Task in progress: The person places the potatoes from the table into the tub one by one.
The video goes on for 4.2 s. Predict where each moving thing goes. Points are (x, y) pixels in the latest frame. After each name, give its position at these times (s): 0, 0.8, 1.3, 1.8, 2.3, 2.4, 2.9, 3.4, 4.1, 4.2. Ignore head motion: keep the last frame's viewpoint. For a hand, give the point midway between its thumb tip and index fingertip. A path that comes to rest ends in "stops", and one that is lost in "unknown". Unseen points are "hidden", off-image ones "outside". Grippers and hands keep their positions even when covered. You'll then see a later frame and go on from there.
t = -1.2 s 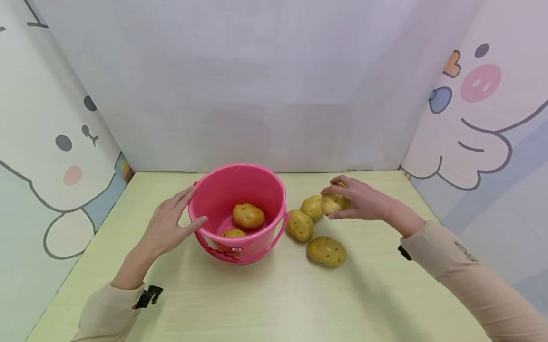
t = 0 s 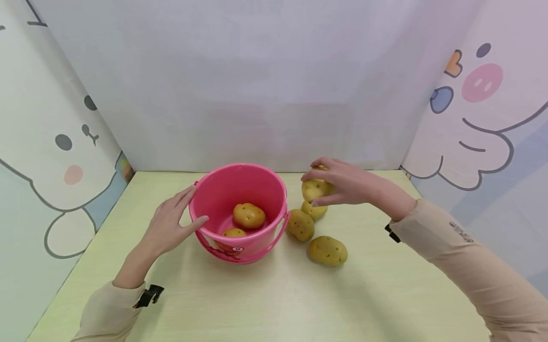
yellow potato: (317, 187) (288, 183) (272, 182) (256, 180) (242, 179) (239, 179) (234, 178) (232, 180) (232, 186) (232, 186)
right hand: (309, 196) (278, 192) (262, 190) (246, 186) (231, 184) (228, 183) (223, 181) (220, 184) (218, 189) (219, 189)

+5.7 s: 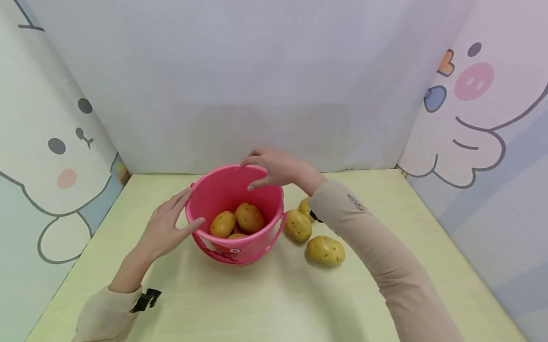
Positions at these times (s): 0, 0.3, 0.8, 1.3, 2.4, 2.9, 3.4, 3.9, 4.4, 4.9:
right hand: (244, 180) (250, 181) (266, 181) (280, 182) (301, 198) (306, 205) (308, 211) stops

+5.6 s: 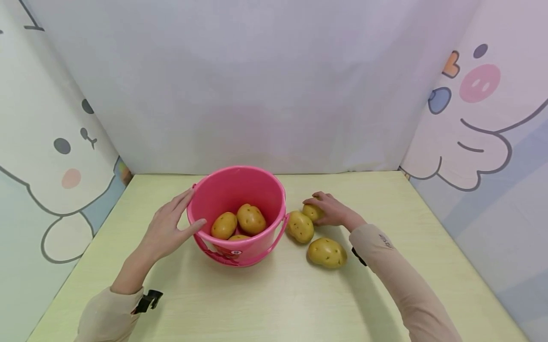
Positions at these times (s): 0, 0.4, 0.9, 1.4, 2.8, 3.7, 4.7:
yellow potato: (313, 212) (317, 210) (324, 211) (327, 212) (323, 212) (320, 203) (307, 199)
right hand: (310, 216) (314, 214) (321, 215) (325, 216) (319, 218) (316, 210) (301, 205)

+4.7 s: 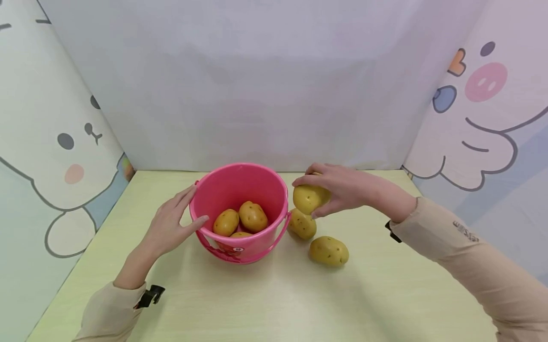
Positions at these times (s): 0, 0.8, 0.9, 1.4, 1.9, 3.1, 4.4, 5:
yellow potato: (310, 198) (286, 190) (283, 189) (269, 181) (252, 181) (227, 178) (240, 209) (240, 209)
right hand: (304, 204) (278, 197) (275, 195) (261, 187) (245, 186) (219, 183) (227, 182) (238, 178)

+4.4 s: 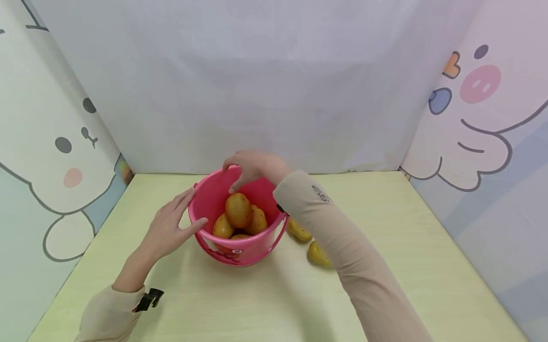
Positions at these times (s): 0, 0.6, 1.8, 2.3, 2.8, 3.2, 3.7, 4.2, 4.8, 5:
right hand: (226, 184) (237, 180) (275, 186) (289, 188) (297, 194) (300, 205) (299, 222) (295, 231) (292, 234) (291, 234)

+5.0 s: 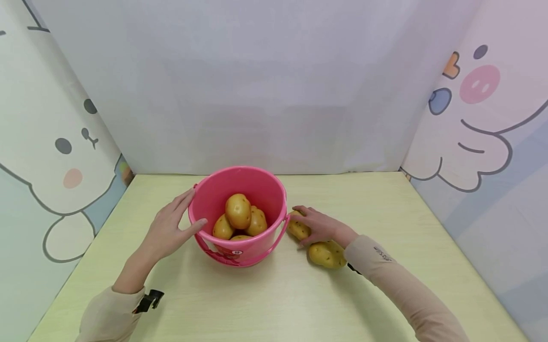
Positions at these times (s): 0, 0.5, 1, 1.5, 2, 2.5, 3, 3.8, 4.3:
yellow potato with dark spots: (300, 226) (299, 226) (300, 220) (306, 214) (310, 212) (315, 212) (321, 207) (324, 191) (320, 182)
right hand: (291, 235) (291, 235) (294, 229) (300, 222) (306, 221) (310, 221) (316, 217) (318, 202) (314, 192)

